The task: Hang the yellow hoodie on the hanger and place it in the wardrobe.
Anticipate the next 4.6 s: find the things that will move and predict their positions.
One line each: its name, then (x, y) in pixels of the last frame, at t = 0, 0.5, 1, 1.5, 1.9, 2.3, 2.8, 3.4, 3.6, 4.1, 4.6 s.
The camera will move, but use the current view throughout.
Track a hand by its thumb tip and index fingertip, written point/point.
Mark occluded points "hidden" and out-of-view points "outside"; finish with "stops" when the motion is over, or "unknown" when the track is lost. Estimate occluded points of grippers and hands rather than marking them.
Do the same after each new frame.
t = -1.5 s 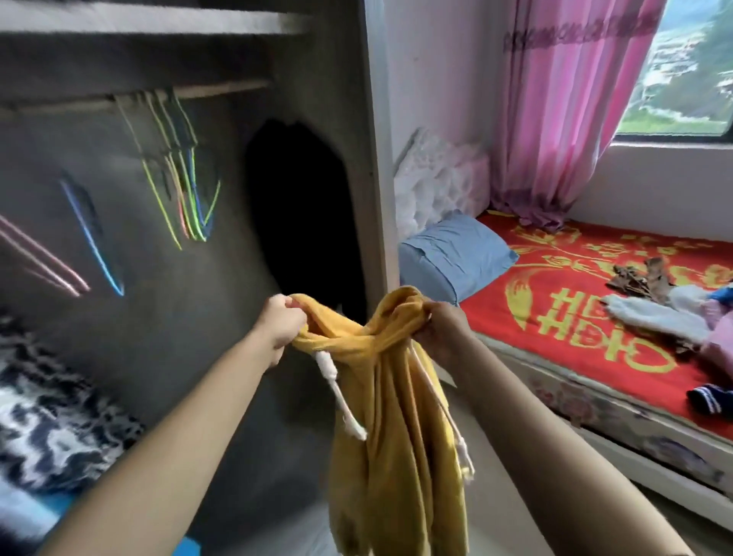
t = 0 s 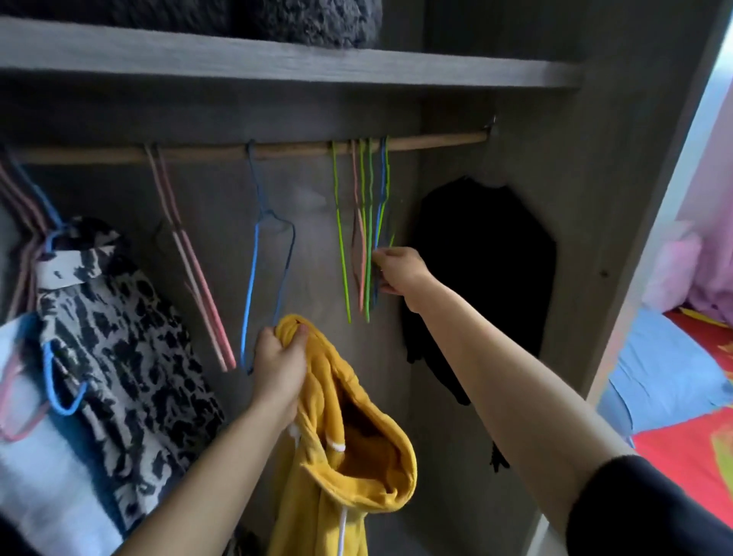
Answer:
yellow hoodie: (338, 453) (395, 421) (418, 438) (428, 483) (442, 521) (466, 491) (453, 509) (461, 466) (472, 465) (491, 423) (528, 494)
green wire hanger: (386, 224) (429, 212) (478, 211) (532, 382) (571, 500) (522, 518) (528, 481) (512, 460) (520, 451) (592, 404) (606, 420)
left hand: (299, 323)/(294, 331) (354, 301)/(343, 304) (387, 325)/(380, 329) (417, 343)/(408, 351) (426, 371)/(415, 375) (464, 364)/(454, 365) (444, 362)/(435, 361) (467, 332)/(458, 332) (493, 353)/(485, 350) (440, 331)/(427, 307) (507, 350)/(514, 356)
right hand: (372, 252)/(367, 265) (430, 224)/(418, 229) (480, 260)/(487, 283) (531, 366)/(542, 394) (557, 453)/(558, 485) (504, 471)/(508, 501) (519, 425)/(517, 455) (505, 388)/(485, 412) (509, 380)/(493, 403) (570, 356)/(566, 384) (594, 373)/(590, 401)

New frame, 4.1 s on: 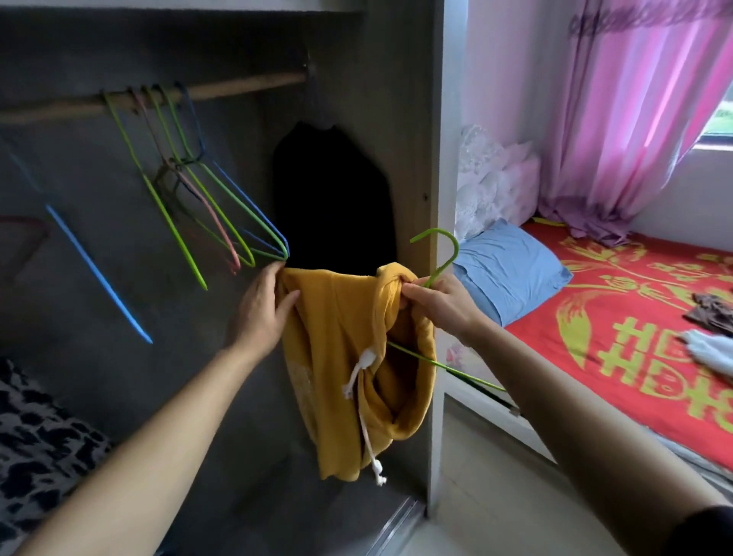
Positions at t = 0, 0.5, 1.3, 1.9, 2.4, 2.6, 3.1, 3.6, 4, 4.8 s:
yellow hoodie: (349, 361) (383, 413) (332, 390) (331, 424) (335, 410) (330, 404) (334, 426) (340, 437) (340, 429) (379, 437)
green wire hanger: (424, 321) (436, 331) (384, 289) (342, 306) (329, 306) (334, 306) (337, 330) (335, 334) (342, 348) (364, 333)
left hand: (294, 288)/(281, 269) (356, 292)/(365, 296) (310, 263)/(307, 297) (248, 291)/(250, 316) (248, 299)/(246, 323) (254, 295)/(252, 324) (310, 297)/(301, 312) (311, 314)/(293, 321) (332, 330)/(310, 335) (369, 335)/(357, 327)
right hand: (404, 284)/(402, 309) (424, 293)/(422, 319) (379, 397)/(387, 363) (394, 383)/(383, 354) (432, 358)/(443, 333) (433, 359)/(442, 326) (422, 360)/(421, 350) (432, 408)/(439, 389) (456, 378)/(450, 377) (394, 339)/(392, 327)

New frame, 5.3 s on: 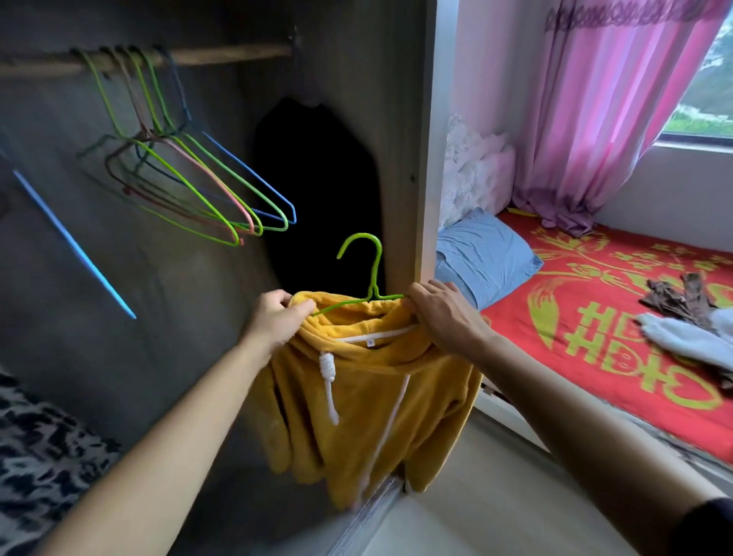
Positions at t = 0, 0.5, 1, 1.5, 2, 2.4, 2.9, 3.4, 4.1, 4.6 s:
yellow hoodie: (361, 401) (369, 396) (366, 406) (372, 393) (386, 339) (330, 243) (308, 244) (315, 244) (287, 252) (287, 252)
green wire hanger: (369, 300) (355, 310) (339, 283) (318, 268) (296, 178) (271, 77) (250, 91) (259, 98) (211, 96) hidden
left hand: (313, 303)/(305, 312) (291, 266)/(291, 276) (296, 277)/(300, 300) (309, 262)/(313, 258) (264, 167)/(263, 146) (240, 176)/(232, 181) (222, 174)/(220, 186) (226, 175)/(220, 188) (204, 175)/(209, 176) (470, 447)/(470, 394)
right hand: (408, 296)/(411, 308) (399, 314)/(389, 300) (388, 276)/(385, 276) (404, 263)/(412, 260) (359, 190)/(365, 192) (314, 106)/(313, 107) (287, 130)/(272, 113) (294, 138)/(276, 106) (320, 222)/(327, 197) outside

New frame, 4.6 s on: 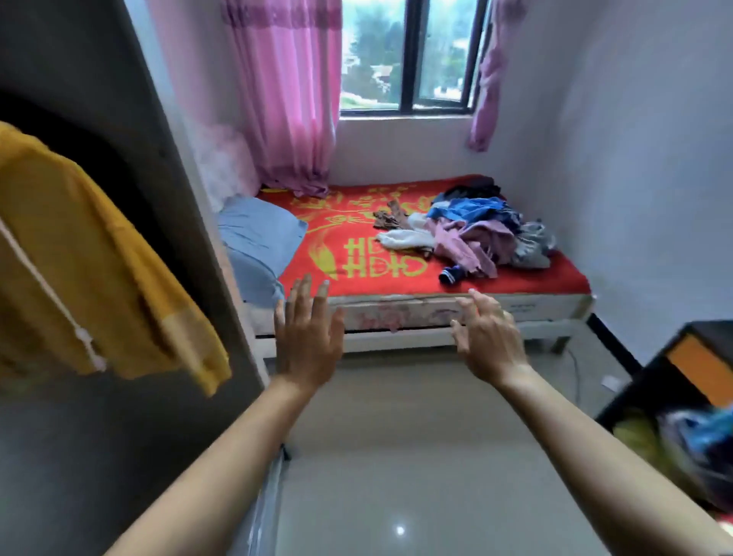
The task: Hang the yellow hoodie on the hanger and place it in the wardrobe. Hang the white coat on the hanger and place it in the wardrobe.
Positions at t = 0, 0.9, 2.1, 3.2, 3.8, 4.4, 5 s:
white coat with navy collar: hidden outside outside outside outside outside (502, 462)
left hand: (340, 308)/(327, 287) outside outside outside outside outside (428, 347)/(426, 365)
right hand: (456, 331)/(463, 308) outside outside outside outside outside (577, 375)/(573, 350)

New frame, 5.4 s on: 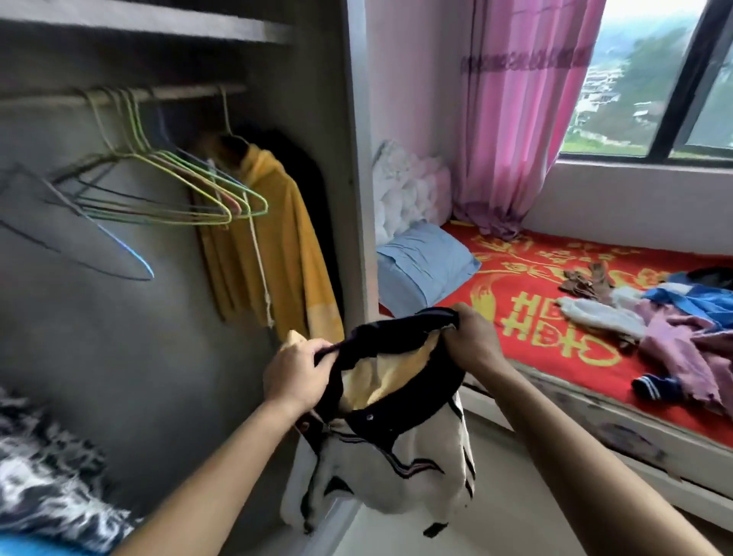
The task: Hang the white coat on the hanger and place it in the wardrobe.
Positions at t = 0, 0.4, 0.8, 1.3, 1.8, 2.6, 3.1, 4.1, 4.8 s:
white coat with navy collar: (389, 436) (387, 357) (339, 336) (232, 341) (204, 327) (253, 329) (288, 368) (392, 425) (399, 376)
dark blue wire hanger: (183, 166) (183, 166) (183, 166) (183, 166) (174, 166) (261, 252) (357, 294) (495, 361) (439, 338)
left hand: (335, 350)/(334, 349) (280, 325)/(291, 319) (265, 303)/(275, 317) (179, 253)/(174, 264) (153, 265)/(159, 276) (211, 265)/(211, 278) (283, 297)/(279, 311) (354, 317)/(349, 319) (401, 270)/(406, 255)
right hand: (452, 330)/(443, 320) (354, 275)/(350, 280) (303, 265)/(306, 262) (282, 252)/(278, 245) (198, 159)/(201, 170) (262, 226)/(273, 235) (366, 285)/(382, 308) (505, 339)/(520, 357) (433, 296)/(439, 317)

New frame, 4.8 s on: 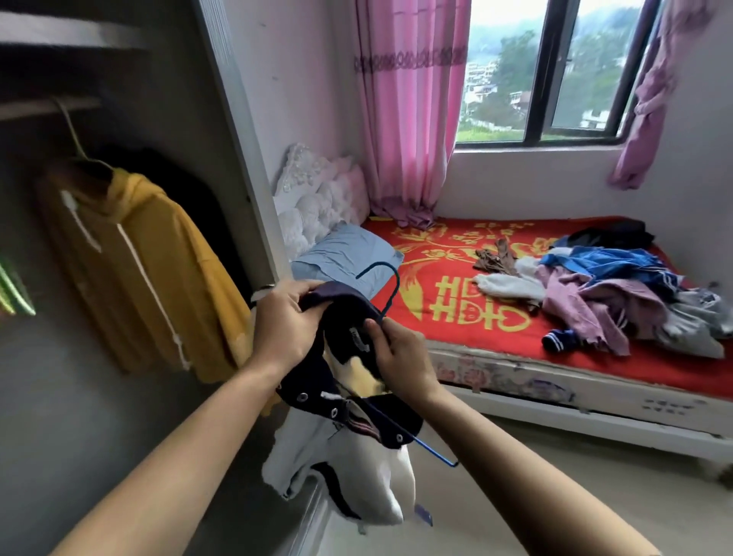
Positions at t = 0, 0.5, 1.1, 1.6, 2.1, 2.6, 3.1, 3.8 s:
white coat with navy collar: (344, 424) (343, 409) (334, 401) (338, 392) (378, 401) (397, 397) (359, 391) (347, 412)
dark blue wire hanger: (384, 367) (390, 335) (383, 291) (353, 296) (369, 290) (370, 279) (356, 287) (323, 311)
left hand: (330, 301)/(333, 284) (349, 294)/(346, 279) (324, 277)/(319, 260) (287, 297)/(289, 280) (321, 311)/(325, 292) (338, 277)/(341, 279) (317, 280)/(323, 283) (270, 295)/(275, 291)
right hand: (370, 322)/(380, 345) (389, 281)/(406, 313) (423, 365)/(419, 372) (465, 323)/(456, 328) (423, 269)/(410, 264) (432, 275)/(414, 257) (405, 296)/(403, 284) (369, 314)/(375, 317)

